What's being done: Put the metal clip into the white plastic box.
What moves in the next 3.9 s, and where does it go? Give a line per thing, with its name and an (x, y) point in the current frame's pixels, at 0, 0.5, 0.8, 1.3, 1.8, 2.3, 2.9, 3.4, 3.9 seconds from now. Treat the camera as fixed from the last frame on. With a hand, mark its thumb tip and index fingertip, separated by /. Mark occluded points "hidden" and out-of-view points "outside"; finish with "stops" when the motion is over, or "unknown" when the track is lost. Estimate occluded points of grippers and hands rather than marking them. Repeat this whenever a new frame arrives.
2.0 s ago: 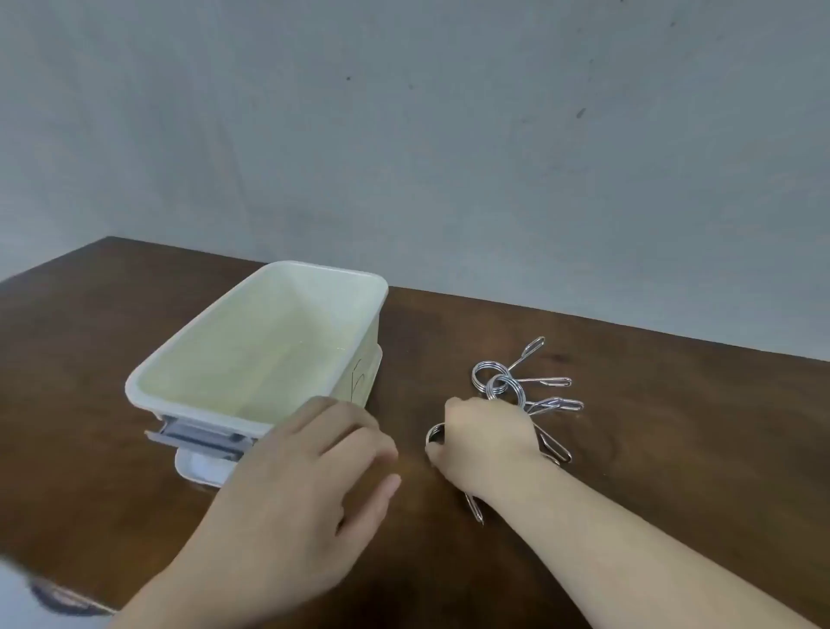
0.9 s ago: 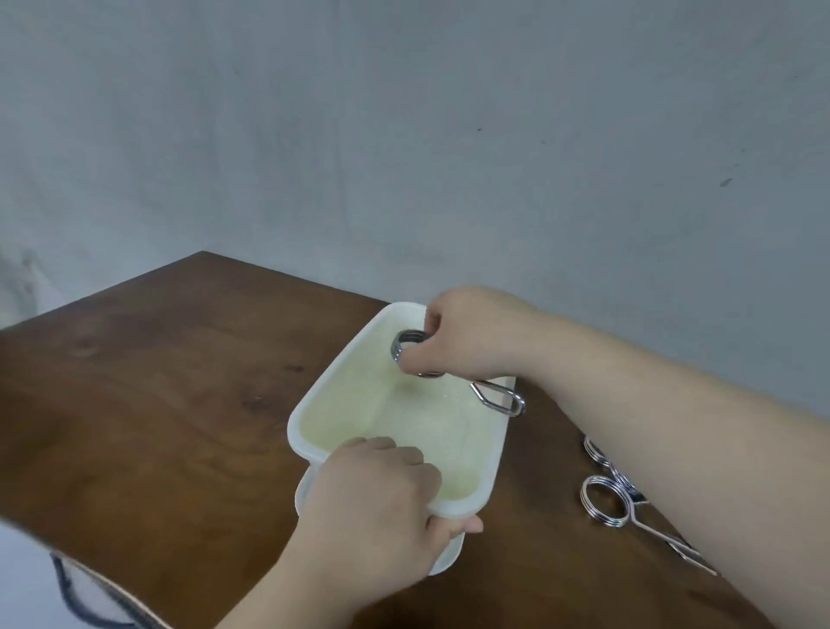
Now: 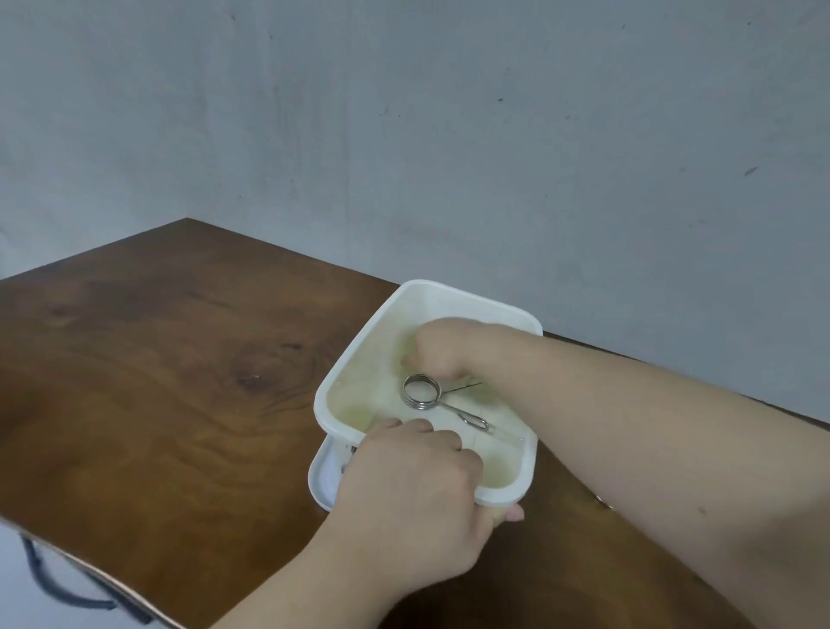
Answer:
white plastic box: (428, 393) (520, 389) (548, 390) (544, 390) (524, 386) (496, 389) (503, 387) (509, 384) (624, 405)
metal spring clip: (659, 504) (659, 504) (631, 494) (635, 518) (723, 443) (473, 404) (478, 434) (482, 454) (482, 454)
left hand: (511, 508)/(440, 505) (559, 498)/(489, 496) (572, 500)/(499, 499) (573, 501)/(501, 497) (578, 506)/(505, 495) (569, 520)/(503, 506) unknown
right hand: (411, 362)/(436, 376) (619, 454)/(615, 446) (611, 509)/(614, 480) (613, 519)/(630, 495) (762, 437)/(712, 373) (455, 400)/(476, 393) unknown

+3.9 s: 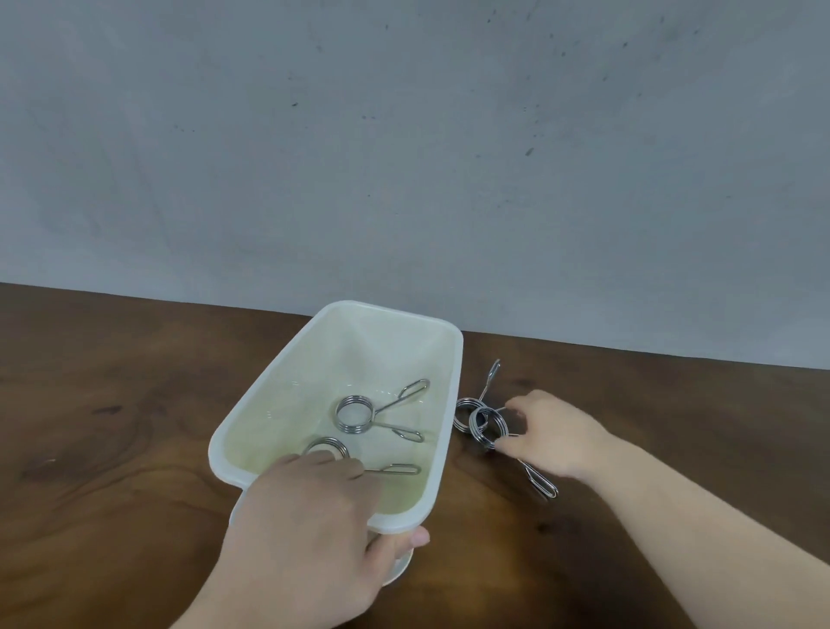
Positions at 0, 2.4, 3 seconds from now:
white plastic box: (344, 415) (369, 426) (381, 425)
metal spring clip: (510, 440) (409, 412) (409, 412)
metal spring clip: (484, 403) (484, 403) (483, 423)
left hand: (423, 537)/(372, 515) (439, 513)/(375, 486) (439, 554)/(361, 543)
right hand: (495, 441)/(505, 417) (519, 309)/(514, 320) (495, 438)/(461, 405)

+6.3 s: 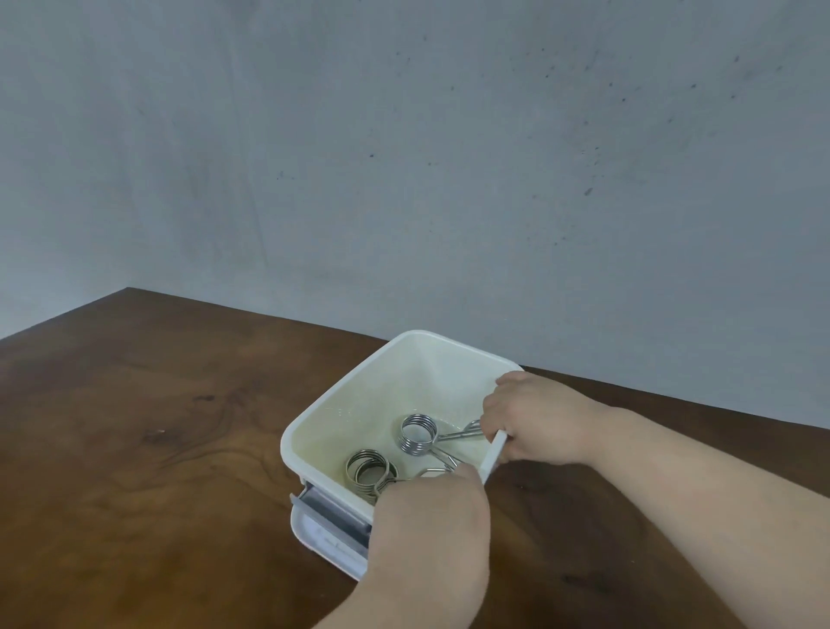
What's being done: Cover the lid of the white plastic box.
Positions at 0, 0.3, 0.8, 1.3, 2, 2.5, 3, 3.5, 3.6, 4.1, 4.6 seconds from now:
white plastic box: (402, 428) (430, 424) (620, 473) (706, 592) (707, 613) stops
white lid with gray handle: (327, 538) (327, 538) (327, 538) (327, 538) (327, 538) (327, 538) (390, 497) (510, 409) (606, 433) outside (827, 599)
right hand: (485, 463)/(508, 449) (492, 458)/(512, 449) (650, 532)/(702, 529) outside outside (356, 564)/(373, 563) (372, 564)/(361, 556) (584, 373)/(610, 402) (701, 392)/(711, 406) outside outside

